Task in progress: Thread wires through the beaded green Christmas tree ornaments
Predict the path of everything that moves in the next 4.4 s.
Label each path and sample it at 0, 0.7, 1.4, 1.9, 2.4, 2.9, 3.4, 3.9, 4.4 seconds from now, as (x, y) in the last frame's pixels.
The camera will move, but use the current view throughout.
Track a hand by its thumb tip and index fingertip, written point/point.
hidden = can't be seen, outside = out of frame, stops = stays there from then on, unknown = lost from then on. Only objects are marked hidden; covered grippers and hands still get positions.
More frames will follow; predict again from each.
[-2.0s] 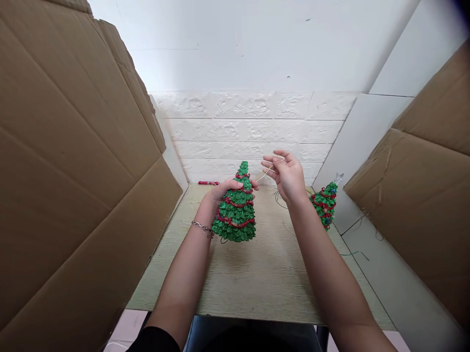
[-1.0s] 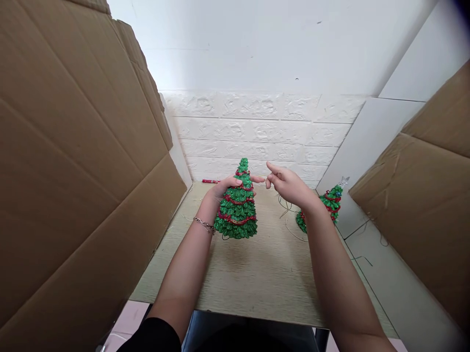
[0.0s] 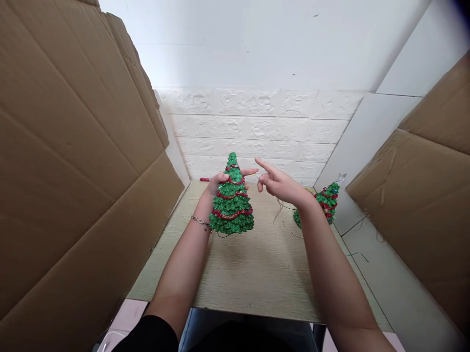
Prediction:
green beaded Christmas tree with red garland, no star: (232, 199) (231, 200) (233, 203) (235, 193) (242, 190) (252, 193) (262, 190) (264, 188) (250, 185)
thin dark green wire: (222, 236) (221, 235) (221, 236) (229, 229) (242, 223) (249, 226) (258, 230) (262, 229) (253, 234)
thin yellow wire: (278, 209) (259, 177) (259, 179) (270, 197) (290, 227) (274, 160) (280, 157) (286, 156) (286, 155)
left hand: (229, 177)/(253, 171) (230, 178)/(252, 173) (233, 182)/(254, 177) (237, 175)/(255, 171) (247, 169)/(251, 165) (269, 184)/(259, 158) (240, 167)/(244, 162) (264, 197)/(252, 175) (258, 191)/(246, 178)
right hand: (259, 178)/(254, 159) (260, 175)/(258, 179) (261, 177)/(258, 183) unknown

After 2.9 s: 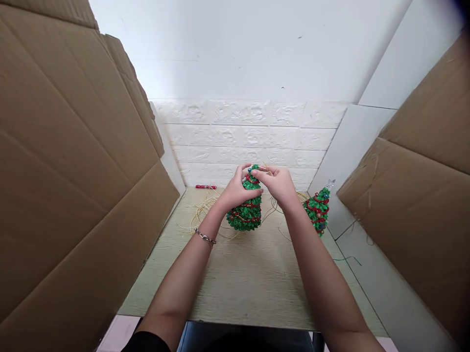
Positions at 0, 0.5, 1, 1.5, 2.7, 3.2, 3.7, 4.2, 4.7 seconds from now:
green beaded Christmas tree with red garland, no star: (247, 200) (256, 198) (258, 195) (245, 192) (220, 188) (221, 189) (226, 192) (243, 202) (242, 199)
thin dark green wire: (244, 233) (253, 237) (257, 236) (249, 241) (255, 238) (267, 213) (267, 216) (260, 185) (281, 171)
thin yellow wire: (267, 168) (275, 166) (279, 166) (277, 166) hidden (271, 231) (277, 238) (274, 238) (272, 237)
left hand: (263, 191)/(253, 165) (235, 175)/(238, 169) (258, 204)/(247, 182) (253, 198)/(241, 185) (211, 181)/(222, 178) (210, 182)/(222, 178) (210, 184)/(234, 182) (228, 195)/(246, 197) (231, 197)/(243, 196)
right hand: (252, 171)/(252, 169) (257, 167)/(258, 169) (259, 162)/(259, 163) (265, 157)/(268, 150) (246, 206)/(246, 207) (283, 184)/(280, 186) (276, 185)/(274, 187) (256, 194)/(257, 192) (274, 165)/(267, 168)

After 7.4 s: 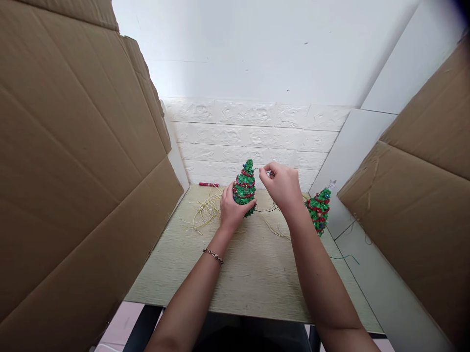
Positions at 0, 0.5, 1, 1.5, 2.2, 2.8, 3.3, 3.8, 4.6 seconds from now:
thin dark green wire: (258, 169) (256, 170) hidden hidden (257, 169) (258, 173) (263, 171) (267, 175) (264, 187)
right hand: (262, 169)/(260, 176) (258, 170)/(255, 173) (255, 172)/(255, 176) (253, 175)/(252, 178) (257, 169)/(257, 175) (254, 180)/(256, 176) (267, 176)/(265, 180) (271, 174)/(269, 181) (263, 195)/(261, 200)

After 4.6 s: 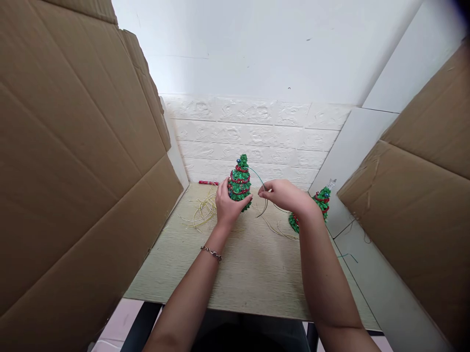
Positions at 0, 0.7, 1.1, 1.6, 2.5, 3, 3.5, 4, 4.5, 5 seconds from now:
green beaded Christmas tree with red garland, no star: (239, 183) (247, 185) (243, 184) (239, 182) (244, 184) (244, 185) (249, 186) (237, 182) (227, 183) (231, 183)
thin dark green wire: (264, 186) (270, 174) (268, 176) (268, 164) (264, 169) (265, 169) (263, 174) hidden hidden hidden
thin yellow wire: (274, 229) (274, 229) (274, 229) (274, 229) (274, 229) (274, 229) (274, 229) (274, 229) (272, 225) (266, 177)
left hand: (249, 195)/(229, 177) (251, 199)/(235, 179) (249, 198)/(232, 179) (247, 196)/(228, 177) (250, 198)/(233, 178) (250, 198)/(233, 178) (254, 200)/(236, 179) (246, 194)/(226, 177) (239, 187)/(223, 177) (239, 186)/(229, 179)
right hand: (263, 194)/(260, 198) (278, 173)/(275, 179) (268, 187)/(269, 188) (281, 166)/(277, 167) (267, 174)/(266, 169) (277, 172)/(272, 177) (267, 174)/(263, 179) (268, 197)/(270, 201) (258, 215)/(261, 215) (264, 170)/(265, 172)

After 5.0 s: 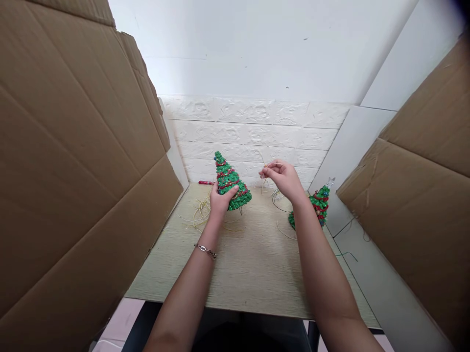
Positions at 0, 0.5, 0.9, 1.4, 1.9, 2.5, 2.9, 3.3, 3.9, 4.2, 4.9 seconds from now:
thin yellow wire: (263, 176) (244, 182) (245, 182) (243, 179) (241, 181) (242, 179) (243, 180) (244, 180) (239, 184) stops
left hand: (239, 186)/(229, 178) (245, 191)/(230, 178) (247, 192)/(230, 177) (247, 192)/(230, 177) (247, 192)/(232, 177) (249, 193)/(234, 177) (249, 193)/(234, 179) (249, 194)/(233, 178) (245, 190)/(229, 177) stops
right hand: (263, 170)/(264, 171) (250, 178)/(247, 181) (250, 179)/(246, 181) (245, 177)/(244, 178) (247, 177)/(242, 178) (246, 178)/(241, 178) (246, 178)/(243, 179) (247, 179)/(244, 181) (243, 182)/(240, 186) (242, 181)/(239, 185) (248, 179)/(239, 175)

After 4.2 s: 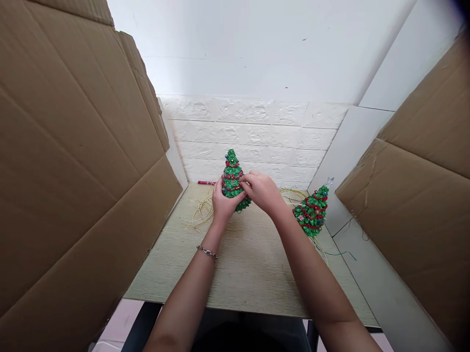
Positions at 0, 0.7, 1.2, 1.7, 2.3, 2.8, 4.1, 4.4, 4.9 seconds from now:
green beaded Christmas tree with red garland, no star: (234, 180) (231, 179) (234, 179) (221, 179) (230, 179) (232, 179) stops
thin yellow wire: (240, 183) (239, 183) (242, 181) (244, 185) (255, 179) (253, 176) (245, 181) (241, 181) (246, 186)
left hand: (245, 191)/(226, 175) (243, 189)/(223, 174) (244, 190)/(225, 175) (233, 184)/(217, 176) (239, 190)/(218, 173) (241, 191)/(221, 174) (243, 191)/(222, 174) stops
right hand: (242, 181)/(238, 185) (248, 179)/(238, 175) (244, 182)/(240, 178) (251, 183)/(253, 189) (272, 179)/(266, 184) (266, 175)/(263, 182) (247, 178)/(246, 183) (244, 181)/(243, 185) (252, 185)/(249, 189)

